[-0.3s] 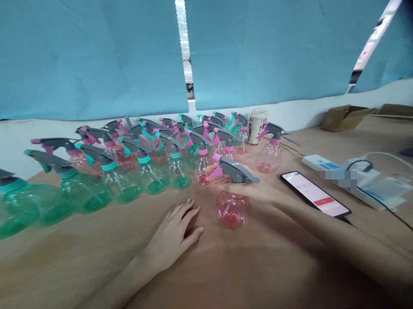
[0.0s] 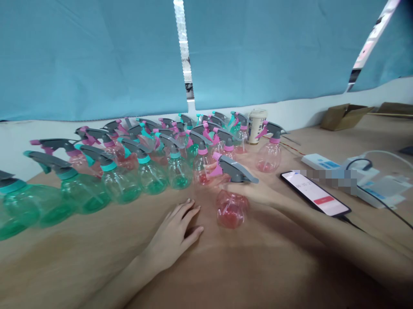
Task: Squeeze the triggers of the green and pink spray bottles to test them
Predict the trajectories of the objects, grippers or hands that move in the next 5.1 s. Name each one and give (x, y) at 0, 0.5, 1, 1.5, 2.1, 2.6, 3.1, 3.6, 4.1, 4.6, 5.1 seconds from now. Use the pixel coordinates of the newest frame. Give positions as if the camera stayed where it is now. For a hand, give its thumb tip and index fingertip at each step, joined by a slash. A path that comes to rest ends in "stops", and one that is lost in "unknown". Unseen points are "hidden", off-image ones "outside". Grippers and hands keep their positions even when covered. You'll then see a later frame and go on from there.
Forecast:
right hand: (223, 187)/(217, 179) (224, 187)/(220, 188) (224, 186)/(220, 189) (224, 187)/(220, 189) (227, 186)/(228, 190) (225, 185)/(219, 187) (221, 185)/(220, 186) (221, 183)/(221, 182) (221, 184)/(219, 177) (220, 183)/(220, 180) (222, 183)/(222, 182)

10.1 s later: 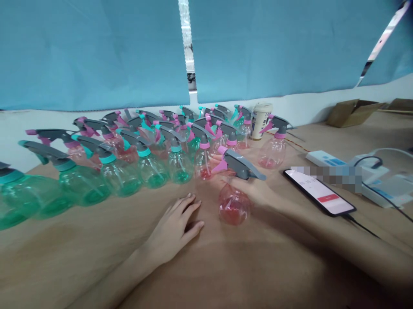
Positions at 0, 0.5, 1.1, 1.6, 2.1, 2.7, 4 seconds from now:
left hand: (201, 223)/(201, 204) (201, 224)/(201, 204) (202, 224)/(201, 204) (202, 224)/(201, 204) (201, 224)/(201, 204) (202, 223)/(201, 204) (213, 219)/(212, 201)
right hand: (226, 179)/(220, 175) (224, 180)/(223, 179) (223, 179)/(223, 177) (223, 179)/(222, 177) (222, 177)/(225, 181) (223, 174)/(224, 177) (233, 211)/(234, 178)

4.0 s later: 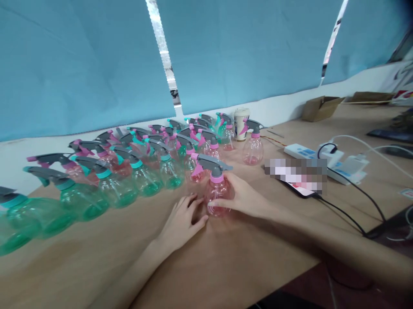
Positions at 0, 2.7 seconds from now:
pink spray bottle: (219, 191) (233, 151)
pink spray bottle: (254, 146) (259, 169)
left hand: (204, 216)/(203, 201) (241, 200)/(229, 174)
right hand: (215, 204)/(216, 177) (250, 178)/(253, 160)

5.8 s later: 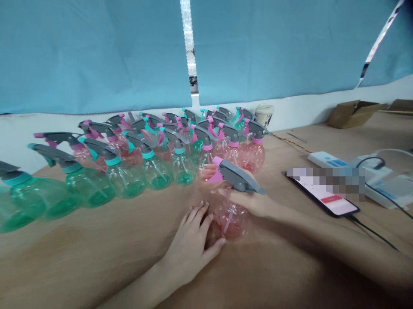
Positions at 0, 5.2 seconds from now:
left hand: (222, 241)/(217, 217) (217, 234)/(212, 213)
right hand: (220, 192)/(210, 186) (228, 191)/(219, 184)

